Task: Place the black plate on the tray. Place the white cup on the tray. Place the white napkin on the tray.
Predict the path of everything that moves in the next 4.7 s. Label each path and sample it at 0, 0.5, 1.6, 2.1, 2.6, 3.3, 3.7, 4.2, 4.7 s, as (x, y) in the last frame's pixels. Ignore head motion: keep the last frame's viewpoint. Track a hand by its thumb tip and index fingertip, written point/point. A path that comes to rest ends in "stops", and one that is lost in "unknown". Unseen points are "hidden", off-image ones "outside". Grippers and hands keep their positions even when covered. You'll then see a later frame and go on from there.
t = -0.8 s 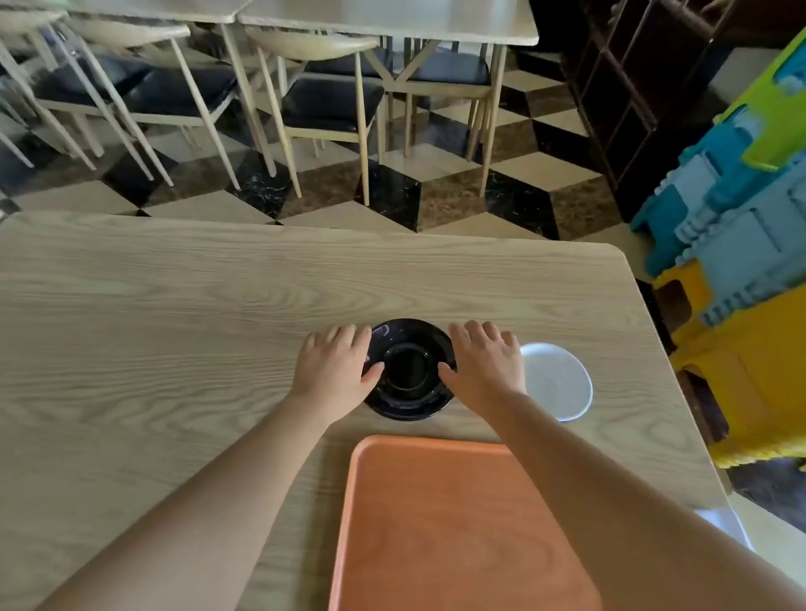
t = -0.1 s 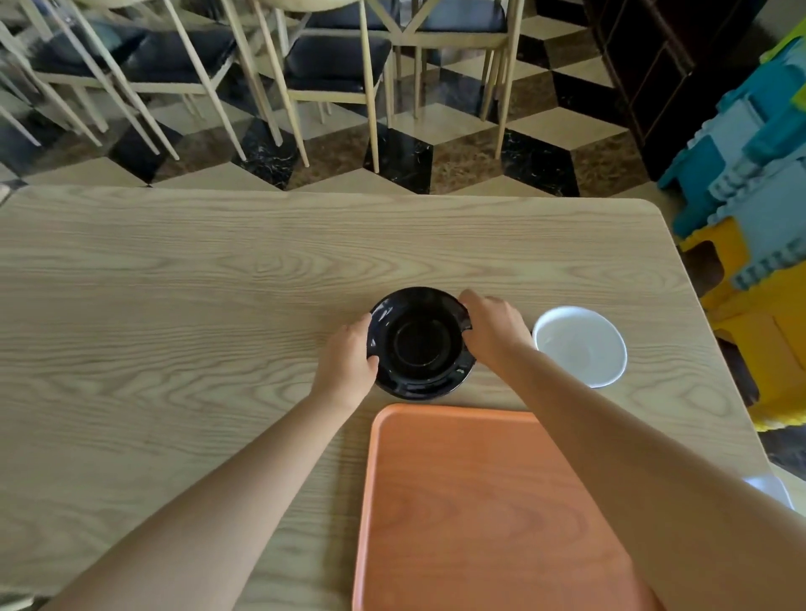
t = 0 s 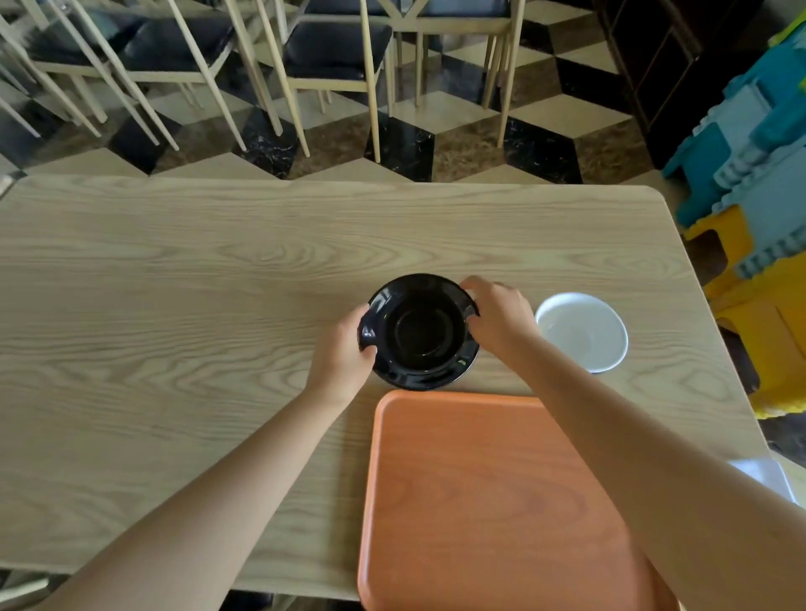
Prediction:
black plate: (419, 331) (439, 426) (439, 460) stops
white cup with black exterior: (581, 334) (581, 334) (581, 334) (581, 334) (573, 330) (608, 439) (604, 446) (603, 432) (606, 433)
left hand: (367, 344)/(373, 305) (373, 420)/(391, 398) (375, 433)/(378, 416) (525, 367)/(540, 313) (532, 352)/(534, 323) (565, 477)/(549, 445) (562, 479)/(551, 449) (570, 480)/(557, 427) outside/(730, 535)
right hand: (480, 313)/(462, 290) (514, 426)/(492, 386) (514, 454)/(497, 426) (602, 386)/(598, 336) (602, 389)/(608, 370) (655, 487)/(650, 469) (651, 495)/(640, 473) (644, 485)/(635, 450) (763, 550)/(794, 496)

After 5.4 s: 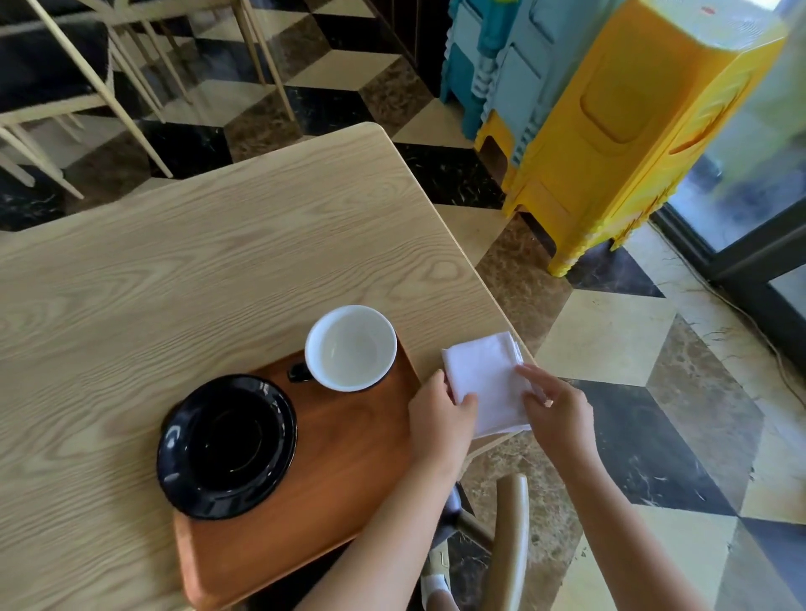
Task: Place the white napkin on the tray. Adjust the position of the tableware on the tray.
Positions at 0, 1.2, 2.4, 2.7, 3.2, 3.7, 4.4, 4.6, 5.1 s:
black plate: (227, 446) (227, 446) (231, 445) (240, 462) (248, 471) (241, 478) stops
white cup with black exterior: (350, 349) (350, 349) (350, 349) (350, 349) (350, 349) (350, 349) (350, 354) (344, 365) (342, 368)
folded white napkin: (489, 384) (377, 450) stops
left hand: (469, 392)/(462, 384) (377, 505)/(369, 449) (221, 570)/(216, 518) (226, 599)/(223, 540) outside/(229, 555) (292, 389)/(274, 356) (308, 364)/(306, 335) (302, 377)/(301, 346) (308, 431)/(290, 388)
right hand: (534, 393)/(519, 365) (421, 479)/(404, 437) (310, 494)/(286, 464) (321, 512)/(294, 485) (321, 525)/(301, 498) (365, 361)/(366, 329) (393, 341)/(374, 318) (388, 352)/(362, 329) (399, 383)/(391, 359)

